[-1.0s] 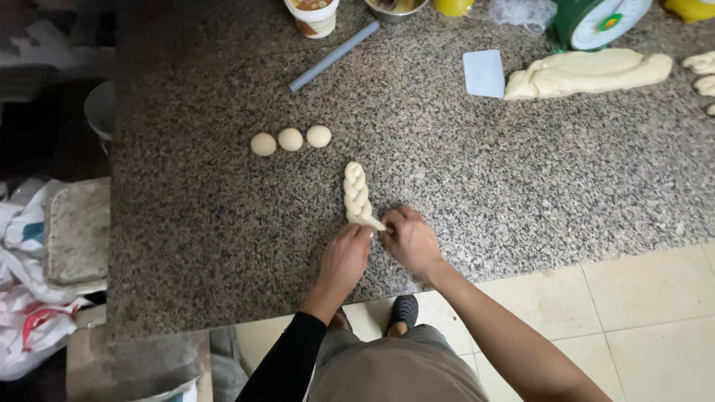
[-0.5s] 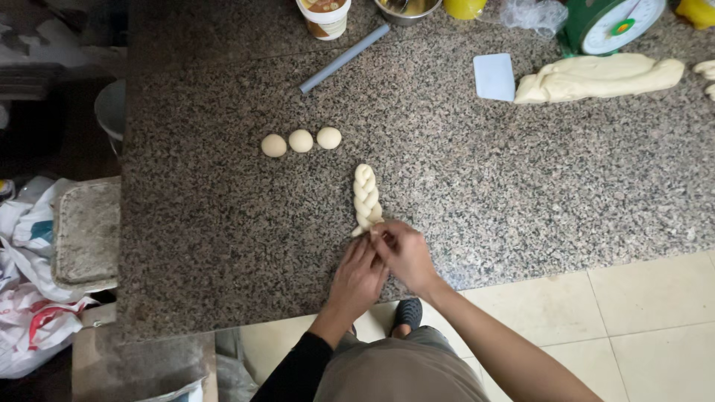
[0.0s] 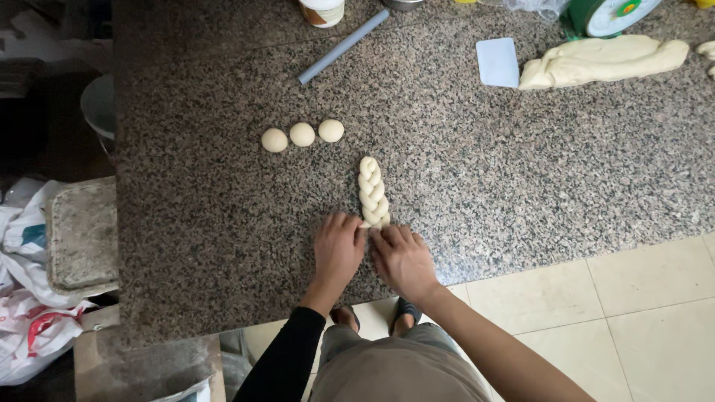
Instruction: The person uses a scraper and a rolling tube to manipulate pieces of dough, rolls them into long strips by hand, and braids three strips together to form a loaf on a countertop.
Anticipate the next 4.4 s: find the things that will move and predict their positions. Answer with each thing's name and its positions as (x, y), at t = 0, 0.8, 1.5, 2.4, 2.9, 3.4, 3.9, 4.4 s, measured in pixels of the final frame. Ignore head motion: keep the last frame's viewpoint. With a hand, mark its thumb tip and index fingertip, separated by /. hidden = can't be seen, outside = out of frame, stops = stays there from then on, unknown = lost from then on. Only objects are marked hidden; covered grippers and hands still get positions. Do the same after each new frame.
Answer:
left hand: (364, 228)/(358, 225) (379, 253)/(380, 233) (377, 248)/(377, 233) (375, 240)/(375, 236) (385, 223)/(372, 211) (358, 216)/(362, 201) (367, 150)/(372, 140) (379, 167)/(374, 159)
right hand: (375, 256)/(373, 229) (391, 238)/(397, 232) (384, 239)/(385, 229) (401, 227)/(399, 227) (389, 231)/(403, 224) (390, 228)/(402, 208) (387, 223)/(405, 195) (412, 210)/(409, 198)

